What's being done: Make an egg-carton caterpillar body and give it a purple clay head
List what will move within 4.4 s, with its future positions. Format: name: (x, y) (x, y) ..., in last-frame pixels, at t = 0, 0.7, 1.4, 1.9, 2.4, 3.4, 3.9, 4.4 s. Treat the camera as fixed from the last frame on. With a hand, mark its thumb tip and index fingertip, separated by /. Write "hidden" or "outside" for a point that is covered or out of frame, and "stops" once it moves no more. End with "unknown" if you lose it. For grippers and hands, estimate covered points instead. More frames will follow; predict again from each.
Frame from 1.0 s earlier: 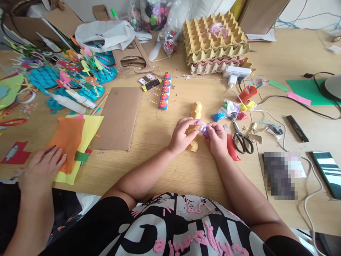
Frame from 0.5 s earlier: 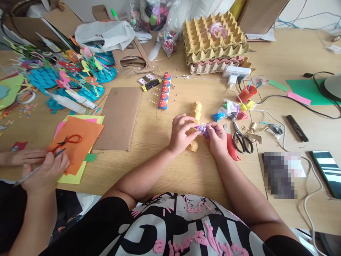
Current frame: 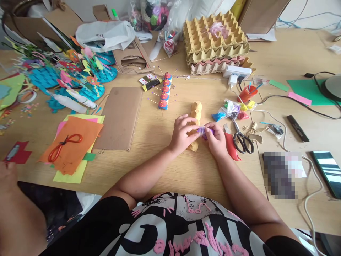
left hand: (200, 131)/(199, 128) (196, 127)/(195, 126) (202, 134)/(200, 121) (203, 134)/(199, 122) (200, 130)/(198, 123) (201, 131)/(196, 116) (199, 131)/(195, 121) (199, 131)/(194, 119)
right hand: (205, 127)/(205, 129) (205, 126)/(206, 130) (211, 123)/(209, 127) (206, 127)/(205, 126) (203, 129)/(203, 128) (208, 127)/(209, 128) (203, 130)/(203, 131) (208, 126)/(204, 132)

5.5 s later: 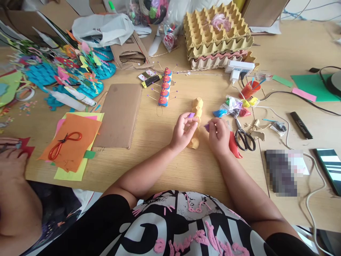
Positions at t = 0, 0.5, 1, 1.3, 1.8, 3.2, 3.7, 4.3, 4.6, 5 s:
small plastic bag of purple clay: (208, 127) (214, 125) (223, 125) stops
small piece of purple clay: (191, 115) (190, 119) (196, 127) (198, 127) (202, 127) (202, 129) (201, 130) (203, 128) (203, 128) (206, 129)
left hand: (196, 122)/(192, 115) (175, 113)/(189, 117) (180, 118)/(197, 127) (183, 119)/(198, 127) (201, 128)/(202, 124) (204, 131)/(204, 126) (200, 126)/(199, 128) (202, 129)/(201, 128) (201, 129)/(203, 126) (195, 123)/(199, 120)
right hand: (210, 122)/(207, 126) (220, 121)/(217, 113) (196, 129)/(195, 123) (198, 128)/(196, 125) (205, 126)/(202, 132) (204, 127)/(201, 133) (202, 128)/(200, 134) (205, 126)/(202, 135) (203, 127)/(201, 134) (208, 123)/(204, 135)

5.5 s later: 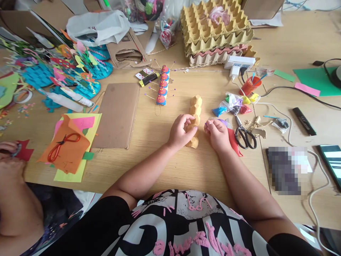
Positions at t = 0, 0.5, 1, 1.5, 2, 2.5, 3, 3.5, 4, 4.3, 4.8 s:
yellow egg-carton strip: (194, 121) (197, 117) (195, 111) (196, 108) stops
small piece of purple clay: (206, 126) (205, 125) (205, 123) (204, 123) (201, 125) (199, 124) (200, 124) (199, 123) (201, 125) (199, 123) (198, 125)
left hand: (196, 126)/(194, 120) (194, 121)/(192, 117) (199, 132)/(199, 122) (198, 127)/(198, 119) (199, 124)/(199, 125) (197, 123)/(196, 127) (197, 122)/(194, 127) (196, 122)/(193, 126) (197, 122)/(195, 126) (198, 123)/(197, 123) (196, 124)/(194, 130)
right hand: (207, 120)/(206, 129) (206, 120)/(204, 130) (205, 120)/(204, 122) (205, 121)/(205, 127) (203, 124)/(201, 130) (201, 124)/(203, 132) (203, 122)/(204, 132) (202, 123)/(204, 128) (198, 127)/(200, 125) (198, 126)/(201, 126) (198, 126)/(201, 127)

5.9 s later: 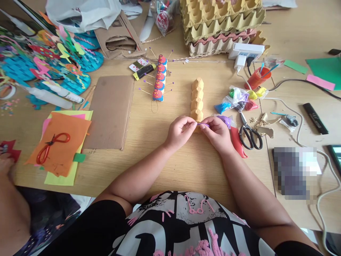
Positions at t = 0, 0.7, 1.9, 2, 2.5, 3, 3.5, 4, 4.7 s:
small plastic bag of purple clay: (225, 120) (225, 120) (208, 121) (206, 124) (205, 125) (205, 127) (205, 127) (205, 127) (208, 130)
small piece of purple clay: (199, 123) (201, 123) (189, 113) (190, 114) (189, 118) (188, 121) (187, 125) hidden hidden
left hand: (197, 121)/(195, 127) (199, 123)/(196, 127) (190, 113)/(192, 112) (190, 113)/(191, 111) (194, 116)/(192, 120) (200, 122)/(197, 125) (204, 127)/(198, 128) (201, 128)/(197, 134) (205, 133)/(198, 138)
right hand: (199, 126)/(202, 125) (200, 125)/(200, 122) (203, 125)/(207, 108) (197, 127)/(204, 109) (195, 131)/(202, 114) (193, 131)/(199, 123) (197, 132)/(203, 130) (199, 132)/(202, 132) (201, 130)/(204, 133)

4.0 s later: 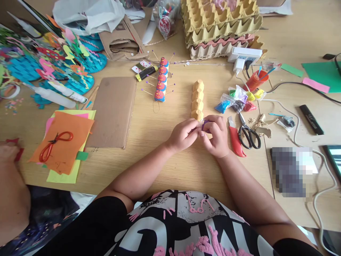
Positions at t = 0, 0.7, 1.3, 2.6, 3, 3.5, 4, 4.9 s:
small plastic bag of purple clay: (206, 126) (208, 129) (204, 127) (206, 123) (207, 123) (206, 126) (205, 126) (213, 120)
left hand: (202, 128)/(197, 134) (205, 132)/(199, 137) (204, 127)/(197, 135) (197, 117)/(192, 120) (203, 124)/(202, 118) (203, 123)/(201, 120) (199, 120)/(198, 121) (188, 117)/(190, 111)
right hand: (199, 132)/(203, 131) (202, 129)/(204, 132) (206, 126)/(206, 131) (200, 128)/(204, 115) (203, 126)/(206, 112) (201, 129)/(202, 120) (200, 130)/(202, 121) (208, 123)/(213, 113)

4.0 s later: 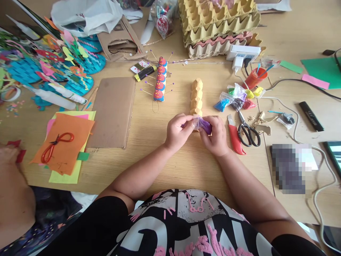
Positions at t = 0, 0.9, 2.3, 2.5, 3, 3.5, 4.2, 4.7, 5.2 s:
small plastic bag of purple clay: (204, 124) (213, 118) (205, 125) (207, 121) (208, 124) (207, 125) (205, 130) (219, 121) (227, 121)
small piece of purple clay: (186, 122) (187, 117) hidden hidden hidden hidden hidden (187, 118) (201, 121)
left hand: (198, 119)/(197, 120) (187, 116)/(189, 110) (201, 123)/(201, 123) (201, 124)/(204, 118) (201, 120)/(198, 123) (204, 124)/(200, 124) (206, 124)/(199, 130) (173, 103)/(190, 103) (185, 110)/(200, 105)
right hand: (199, 128)/(201, 119) (207, 122)/(211, 111) (201, 126)/(203, 114) (202, 126)/(205, 114) (206, 121)/(205, 121) (208, 121)/(205, 124) (205, 124)/(203, 127) (217, 115)/(217, 106) (200, 122)/(199, 120)

